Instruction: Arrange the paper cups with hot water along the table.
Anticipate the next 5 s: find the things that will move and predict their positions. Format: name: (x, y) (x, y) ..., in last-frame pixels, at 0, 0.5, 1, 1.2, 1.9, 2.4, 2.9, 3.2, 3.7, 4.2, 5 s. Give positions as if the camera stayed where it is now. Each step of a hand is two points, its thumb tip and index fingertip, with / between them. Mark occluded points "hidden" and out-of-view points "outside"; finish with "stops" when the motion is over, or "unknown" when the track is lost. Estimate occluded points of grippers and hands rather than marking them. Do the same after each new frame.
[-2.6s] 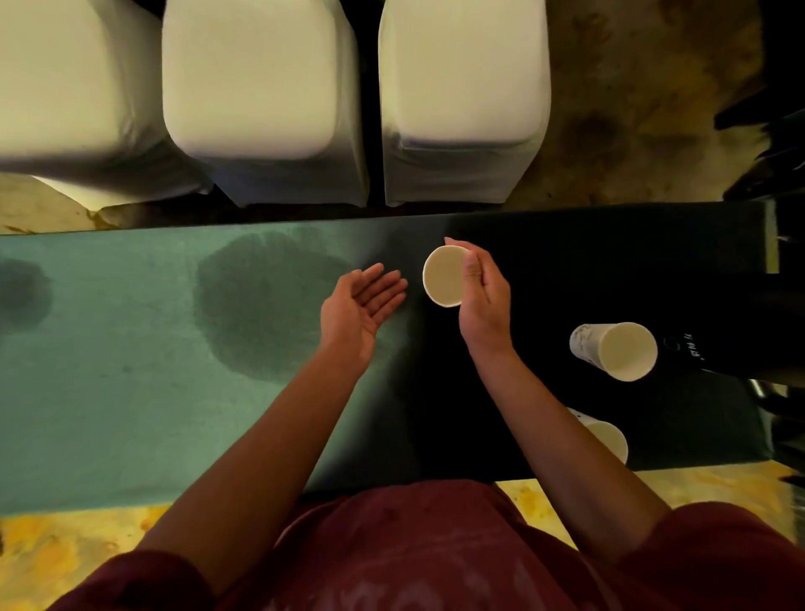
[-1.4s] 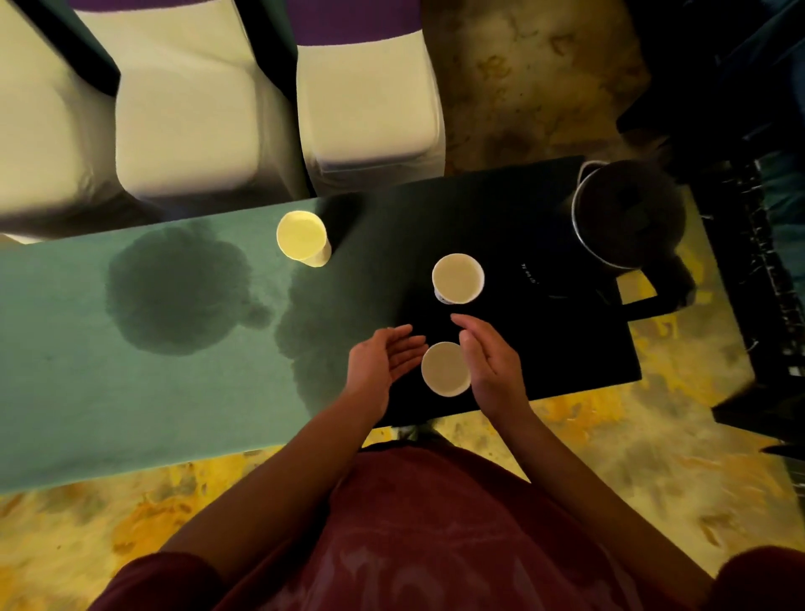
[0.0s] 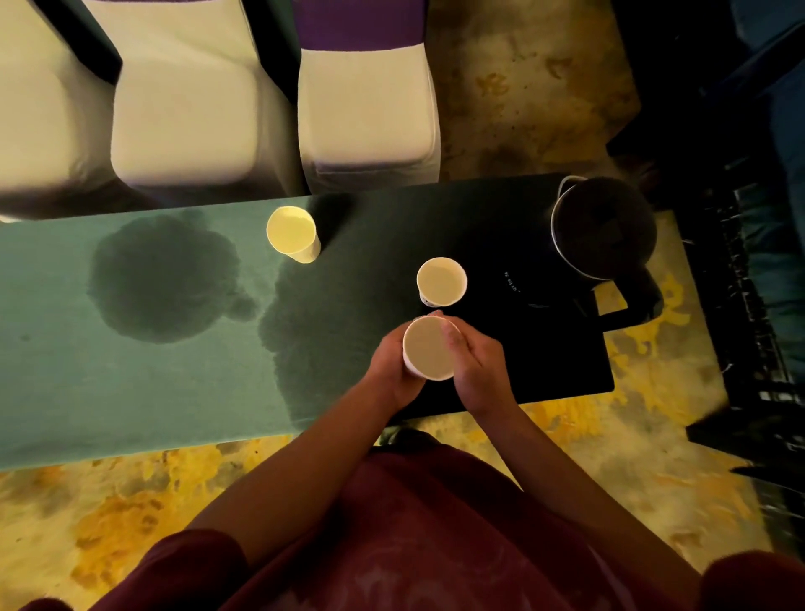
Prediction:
white paper cup: (431, 348) (359, 320) (214, 296) (159, 285) (93, 246) (92, 247) (106, 256) stops
left hand: (427, 325)/(441, 324) (365, 301)/(378, 295) (219, 281)/(243, 271) (156, 263)/(191, 255) (87, 228)/(104, 229) (47, 234)/(81, 221) (49, 271)/(83, 259) (60, 307)/(95, 299) (193, 329)/(221, 338) (335, 297)/(362, 319) (383, 268)/(402, 292)
right hand: (448, 322)/(430, 316) (373, 291)/(342, 281) (211, 264)/(186, 259) (146, 253)/(128, 249) (83, 216)/(81, 219) (96, 220)/(92, 228) (100, 230)/(111, 231) (86, 211)/(107, 196) (290, 255)/(288, 233) (456, 271)/(477, 252) (458, 270)/(463, 258)

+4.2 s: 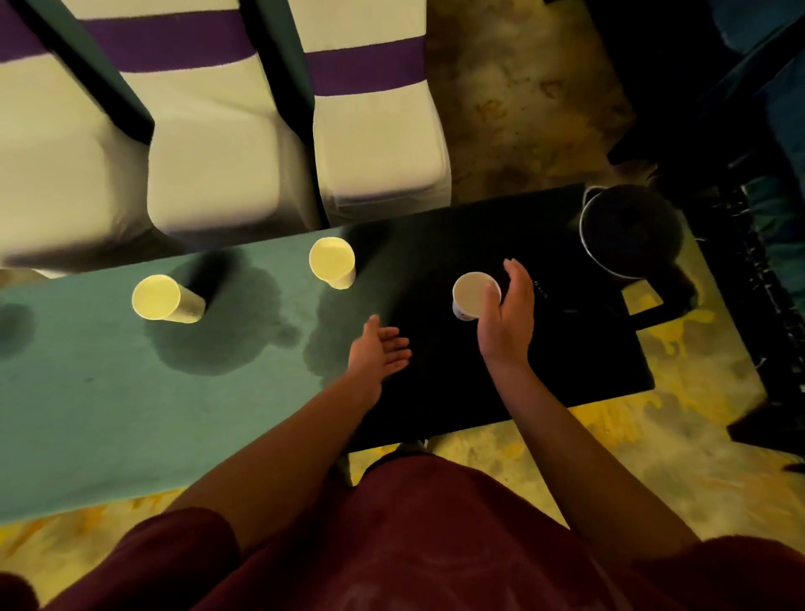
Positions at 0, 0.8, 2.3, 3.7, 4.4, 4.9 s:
white paper cup: (474, 296) (473, 295) (356, 318) outside outside outside
left hand: (377, 317)/(402, 336) (420, 287)/(437, 308) (350, 296)/(352, 284) outside outside outside
right hand: (492, 282)/(508, 263) (490, 282)/(492, 271) (371, 286)/(339, 277) outside outside outside

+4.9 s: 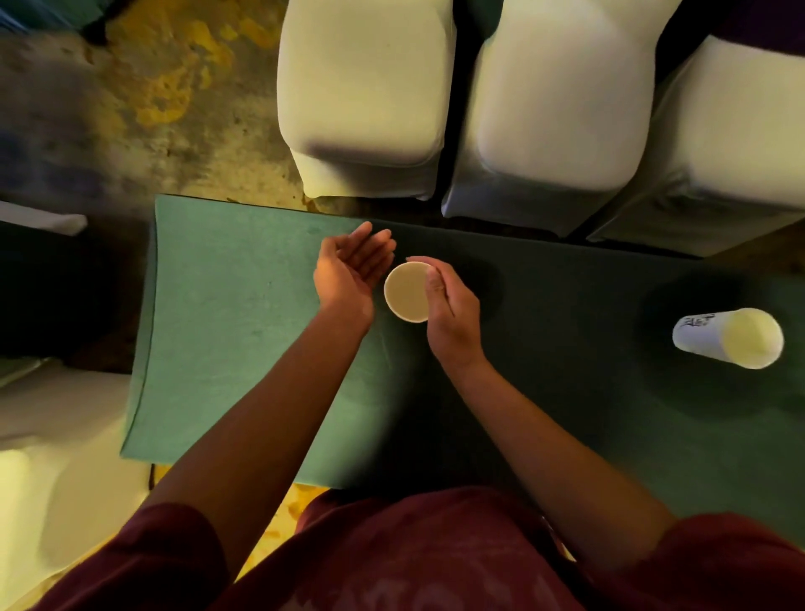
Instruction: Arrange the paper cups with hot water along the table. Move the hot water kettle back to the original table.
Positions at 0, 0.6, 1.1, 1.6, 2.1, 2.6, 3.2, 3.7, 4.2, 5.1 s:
left hand: (350, 246)/(375, 236) (331, 252)/(358, 238) (516, 289)/(549, 268) outside outside outside outside outside outside unknown
right hand: (432, 271)/(413, 263) (455, 282)/(463, 257) (695, 418)/(717, 370) outside outside outside outside outside outside outside

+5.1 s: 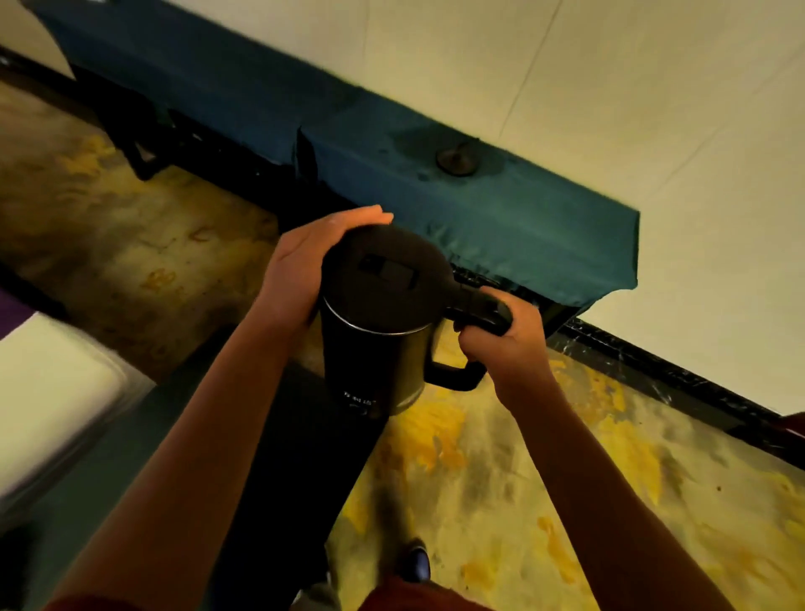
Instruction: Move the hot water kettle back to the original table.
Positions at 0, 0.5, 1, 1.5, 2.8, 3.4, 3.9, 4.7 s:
black electric kettle: (382, 317) (585, 273) (600, 220) (558, 151) (472, 54) (461, 81) (466, 121) (473, 122)
left hand: (351, 235)/(382, 218) (599, 126)/(626, 140) (615, 75)/(634, 97) (559, 26)/(580, 62) outside/(483, 1) (461, 32)/(469, 38) (467, 77)/(474, 83) (470, 84)/(476, 83)
right hand: (461, 337)/(460, 330) (699, 295)/(681, 285) (702, 226)/(683, 222) (630, 150)/(619, 153) (507, 48)/(508, 42) (488, 78)/(489, 76) (490, 125)/(493, 111) (493, 117)/(499, 115)

